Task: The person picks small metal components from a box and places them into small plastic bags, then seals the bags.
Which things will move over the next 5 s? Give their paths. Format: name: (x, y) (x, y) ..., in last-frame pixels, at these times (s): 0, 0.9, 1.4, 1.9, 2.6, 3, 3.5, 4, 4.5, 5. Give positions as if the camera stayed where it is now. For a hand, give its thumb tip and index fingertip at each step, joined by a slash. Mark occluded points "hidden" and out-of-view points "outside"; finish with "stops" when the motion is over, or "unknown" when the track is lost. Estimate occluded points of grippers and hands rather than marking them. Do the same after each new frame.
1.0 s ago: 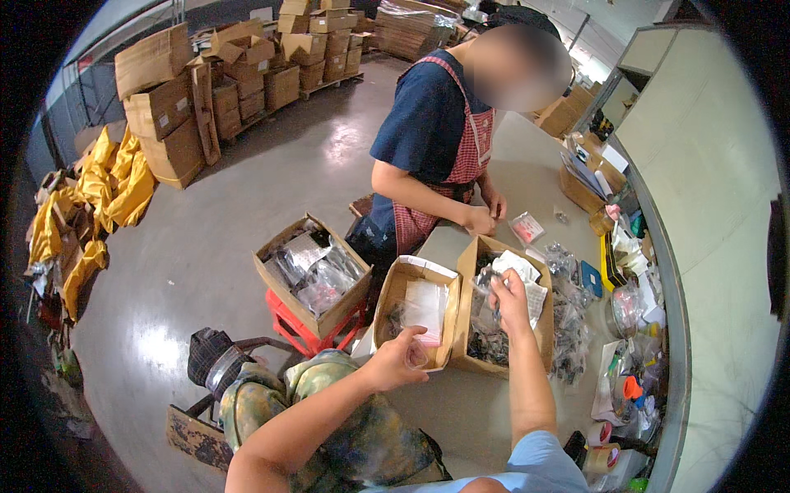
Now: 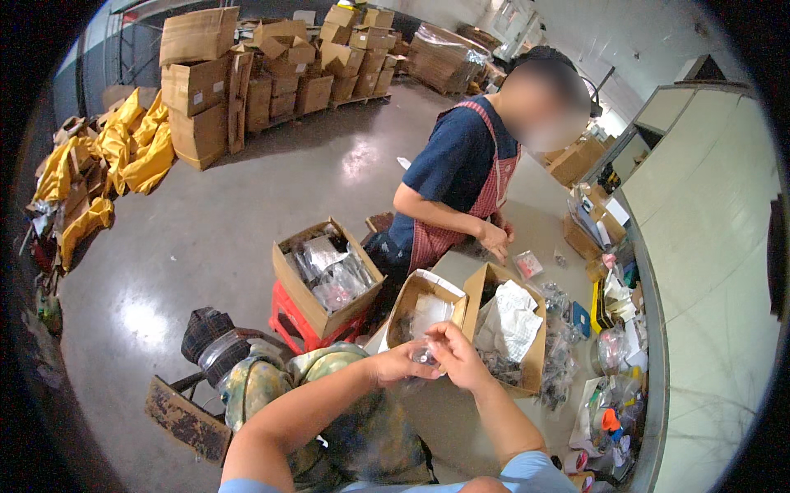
small clear zip bag: (421, 362) (434, 374) (441, 381) (439, 381) (511, 371) hidden hidden hidden hidden hidden
bunch of small dark metal components: (427, 354) (432, 380) hidden hidden (507, 377) hidden hidden hidden hidden hidden
left hand: (436, 377)/(448, 353) (434, 371)/(442, 360) (446, 372)/(444, 371) (445, 372)/(444, 369) (420, 355)/(419, 349) (408, 352)/(408, 341) (405, 334)/(402, 326) (414, 353)/(420, 348) (411, 353)/(406, 349) (405, 361)/(408, 345)
right hand: (429, 345)/(429, 335) (439, 381)/(441, 373) (440, 388)/(449, 389) (447, 381)/(453, 379) (529, 369)/(530, 373) (477, 339)/(478, 338) (438, 347)/(437, 343) (421, 358)/(428, 351) (427, 353)/(436, 345) (413, 369)/(415, 358)

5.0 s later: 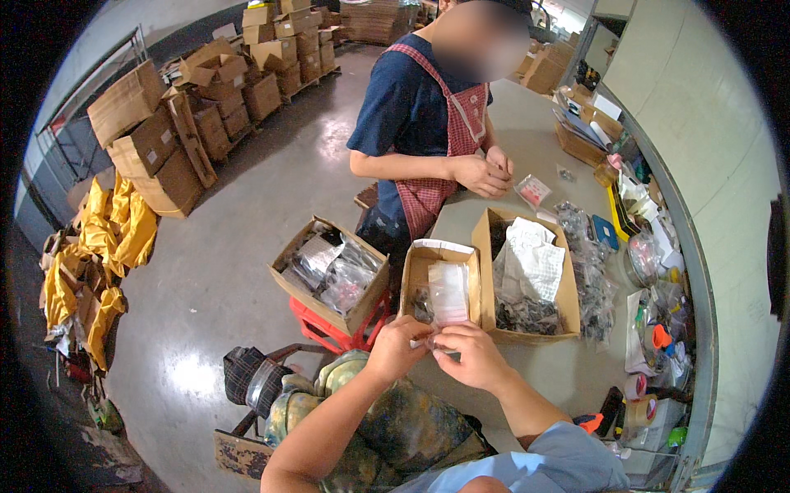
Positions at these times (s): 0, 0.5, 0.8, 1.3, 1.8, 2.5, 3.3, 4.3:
small clear zip bag: (428, 341) (425, 345) (423, 347) (413, 335) (428, 344) (438, 355) (425, 370) (439, 348)
bunch of small dark metal components: hidden hidden (507, 302) (501, 288) (493, 270) (439, 341) (424, 357) (438, 354)
left hand: (428, 347)/(426, 330) (439, 357)/(431, 327) (439, 355)/(427, 322) (435, 351)/(411, 307) (445, 360)/(435, 321) (450, 379)/(456, 337) (433, 379)/(439, 304) (435, 335)/(437, 334)
right hand: (438, 356)/(436, 343) (502, 302)/(505, 300) (507, 306)/(511, 299) (498, 248)/(497, 254) (497, 279)/(496, 272) (449, 345)/(440, 312) (441, 372)/(433, 357) (447, 344)/(454, 339)

